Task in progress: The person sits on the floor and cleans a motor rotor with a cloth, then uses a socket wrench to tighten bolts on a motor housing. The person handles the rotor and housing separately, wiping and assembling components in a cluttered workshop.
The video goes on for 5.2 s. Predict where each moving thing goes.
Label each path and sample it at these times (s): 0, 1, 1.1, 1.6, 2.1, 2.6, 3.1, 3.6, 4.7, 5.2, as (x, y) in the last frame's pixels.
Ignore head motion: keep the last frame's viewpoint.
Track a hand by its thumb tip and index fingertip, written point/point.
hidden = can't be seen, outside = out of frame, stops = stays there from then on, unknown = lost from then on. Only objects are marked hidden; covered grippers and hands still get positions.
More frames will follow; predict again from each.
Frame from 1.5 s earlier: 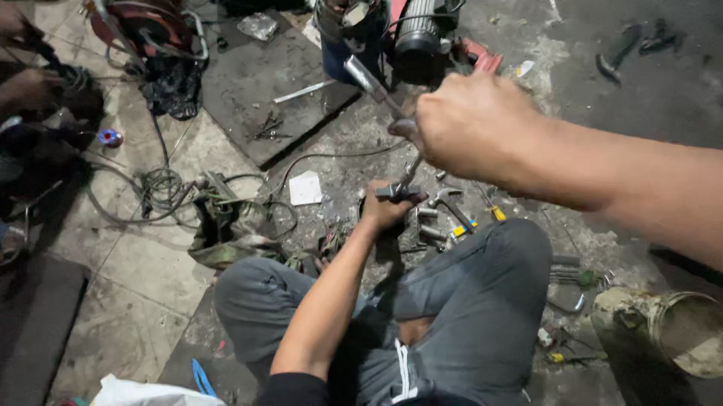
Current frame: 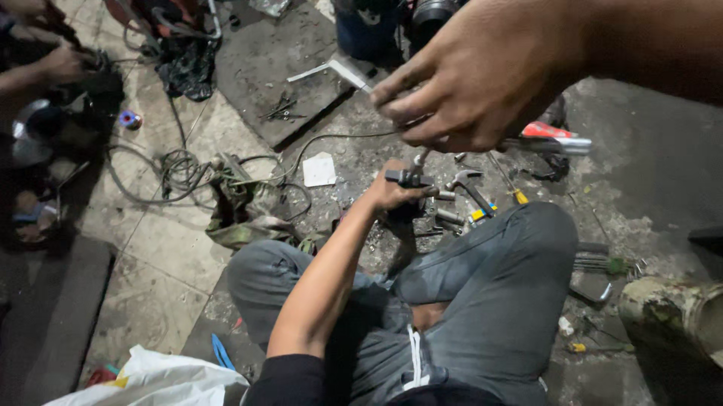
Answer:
T-handle socket wrench: (441, 122) (452, 144) (458, 160) (478, 128) (456, 126) (466, 124) (453, 116) (455, 127) (463, 124) (449, 120)
dark metal bearing puller: (408, 179) (415, 183) (419, 185) (426, 176) (417, 177) (424, 176) (416, 170) (416, 175) (420, 169) (412, 171)
left hand: (428, 195)/(413, 192) (438, 199)/(415, 186) (440, 205)/(420, 192) (446, 184)/(436, 175) (437, 193)/(416, 186) (436, 191)/(427, 180) (435, 185)/(426, 177) (431, 189)/(417, 180) (437, 187)/(427, 178) (431, 188)/(417, 179)
right hand: (481, 117)/(455, 106) (498, 151)/(490, 93) (487, 169)/(479, 113) (484, 132)/(519, 115) (537, 106)/(477, 95) (465, 124)/(488, 114) (487, 122)/(496, 93) (483, 100)/(419, 105) (474, 118)/(490, 109) (466, 117)/(473, 94)

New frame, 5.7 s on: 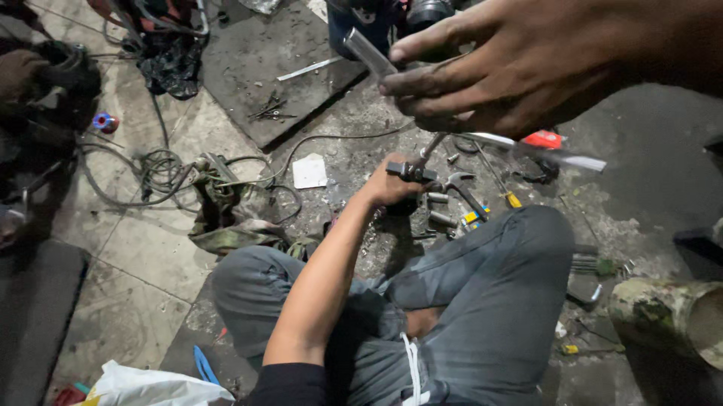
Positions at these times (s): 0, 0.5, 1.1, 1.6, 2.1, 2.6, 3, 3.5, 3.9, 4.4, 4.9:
T-handle socket wrench: (447, 124) (441, 124) (440, 123) (449, 114) (455, 123) (453, 124) (453, 125) (466, 118) (511, 67) (571, 117) (484, 165)
dark metal bearing puller: (410, 173) (410, 172) (411, 172) (409, 170) (410, 171) (412, 171) (410, 171) (411, 168) (414, 148) (303, 174) (317, 155)
left hand: (426, 189)/(415, 177) (427, 187)/(413, 183) (421, 188)/(414, 178) (419, 187)/(416, 176) (421, 187)/(415, 177) (418, 185)/(415, 173) (421, 187)/(419, 176) (425, 182)/(423, 172) (439, 166)/(422, 158) (307, 149)/(318, 166) (315, 137)/(321, 138)
right hand: (480, 91)/(434, 72) (458, 101)/(427, 92) (458, 107)/(461, 86) (479, 102)/(480, 94) (468, 119)/(497, 110) (488, 108)/(482, 90) (477, 105)/(463, 87) (460, 125)/(462, 46) (509, 77)/(512, 45) (558, 112)/(567, 115) (477, 167)/(483, 160)

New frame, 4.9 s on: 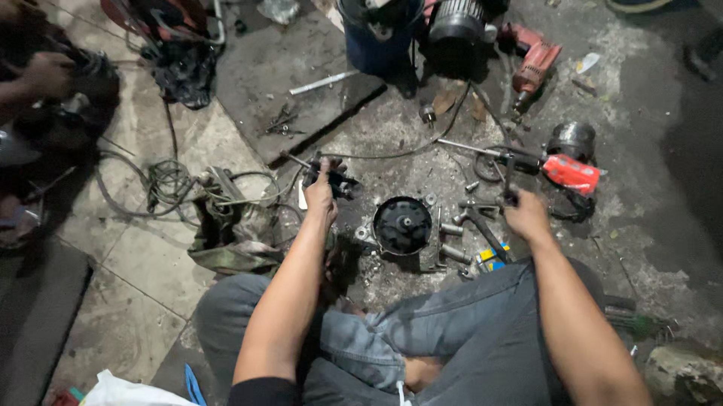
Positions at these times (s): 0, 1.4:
T-handle socket wrench: (508, 194) (575, 204)
dark metal bearing puller: (324, 175) (301, 176)
left hand: (323, 156)/(331, 156) (322, 174)/(300, 168)
right hand: (500, 196)/(507, 189) (566, 193)/(572, 177)

